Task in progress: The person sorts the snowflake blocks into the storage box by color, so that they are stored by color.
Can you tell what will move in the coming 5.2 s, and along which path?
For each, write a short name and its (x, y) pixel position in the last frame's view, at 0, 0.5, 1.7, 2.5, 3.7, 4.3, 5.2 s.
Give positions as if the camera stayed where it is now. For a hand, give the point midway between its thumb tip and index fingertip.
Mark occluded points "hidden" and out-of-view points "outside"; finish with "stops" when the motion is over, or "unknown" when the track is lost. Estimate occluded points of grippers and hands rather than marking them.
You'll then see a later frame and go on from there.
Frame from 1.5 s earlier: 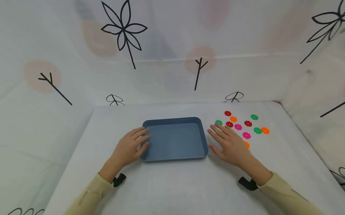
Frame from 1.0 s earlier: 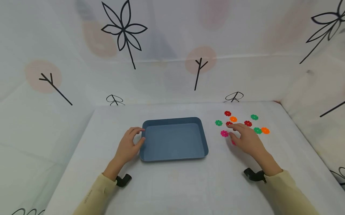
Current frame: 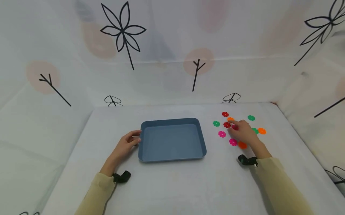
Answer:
red snowflake block: (227, 125) (227, 125) (227, 125) (226, 126) (225, 126) (224, 126) (198, 121)
left hand: (145, 136) (145, 137) (145, 137) (145, 137) (148, 140) (151, 139) (151, 140)
right hand: (234, 127) (234, 126) (234, 128) (232, 128) (229, 128) (228, 127) (204, 120)

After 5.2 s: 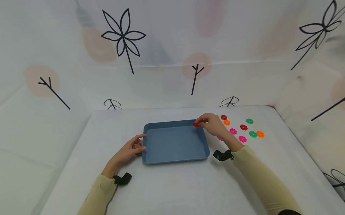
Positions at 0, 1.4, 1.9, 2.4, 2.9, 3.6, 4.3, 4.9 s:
red snowflake block: (197, 124) (161, 133) (158, 134) stops
right hand: (202, 123) (166, 133) (163, 134) (162, 135) (161, 135) (174, 124) (214, 109) (230, 115)

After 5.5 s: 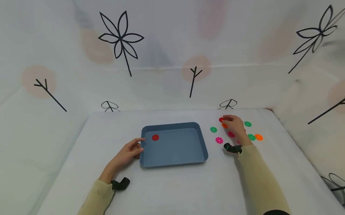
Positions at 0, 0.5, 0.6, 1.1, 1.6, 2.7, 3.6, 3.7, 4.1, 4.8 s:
red snowflake block: (222, 119) (222, 120) (222, 120) (222, 120) (222, 120) (224, 120) (219, 117) (216, 117) (202, 120) (181, 133)
right hand: (230, 119) (230, 119) (230, 119) (229, 119) (228, 119) (229, 119) (226, 117) (224, 117) (209, 119) (187, 133)

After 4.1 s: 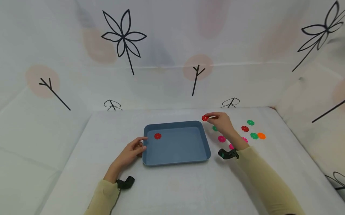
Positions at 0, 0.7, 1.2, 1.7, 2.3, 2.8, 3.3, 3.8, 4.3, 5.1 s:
red snowflake block: (205, 118) (183, 132) (173, 140) (167, 146) (163, 145) (159, 145) stops
right hand: (212, 118) (189, 131) (179, 141) (172, 145) (167, 145) (163, 145) (163, 145) (169, 141) (192, 132) (239, 126)

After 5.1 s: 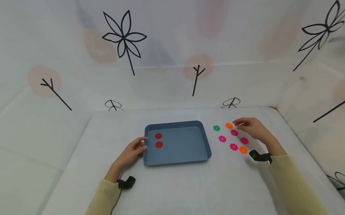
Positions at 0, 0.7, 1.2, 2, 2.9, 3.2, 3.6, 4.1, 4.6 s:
red snowflake block: (246, 129) (246, 129) (245, 129) (244, 129) (239, 124) (229, 125) (208, 129) (188, 132) (175, 136)
right hand: (240, 126) (253, 130) (252, 131) (251, 130) (247, 123) (238, 123) (216, 127) (194, 131) (181, 135)

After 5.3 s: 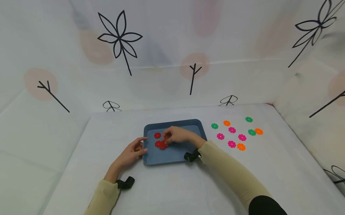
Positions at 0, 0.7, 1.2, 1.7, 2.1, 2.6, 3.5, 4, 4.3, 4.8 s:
red snowflake block: (163, 146) (160, 151) stops
right hand: (169, 143) (167, 149) (166, 149) (166, 145) (176, 131) (212, 118) (229, 123) stops

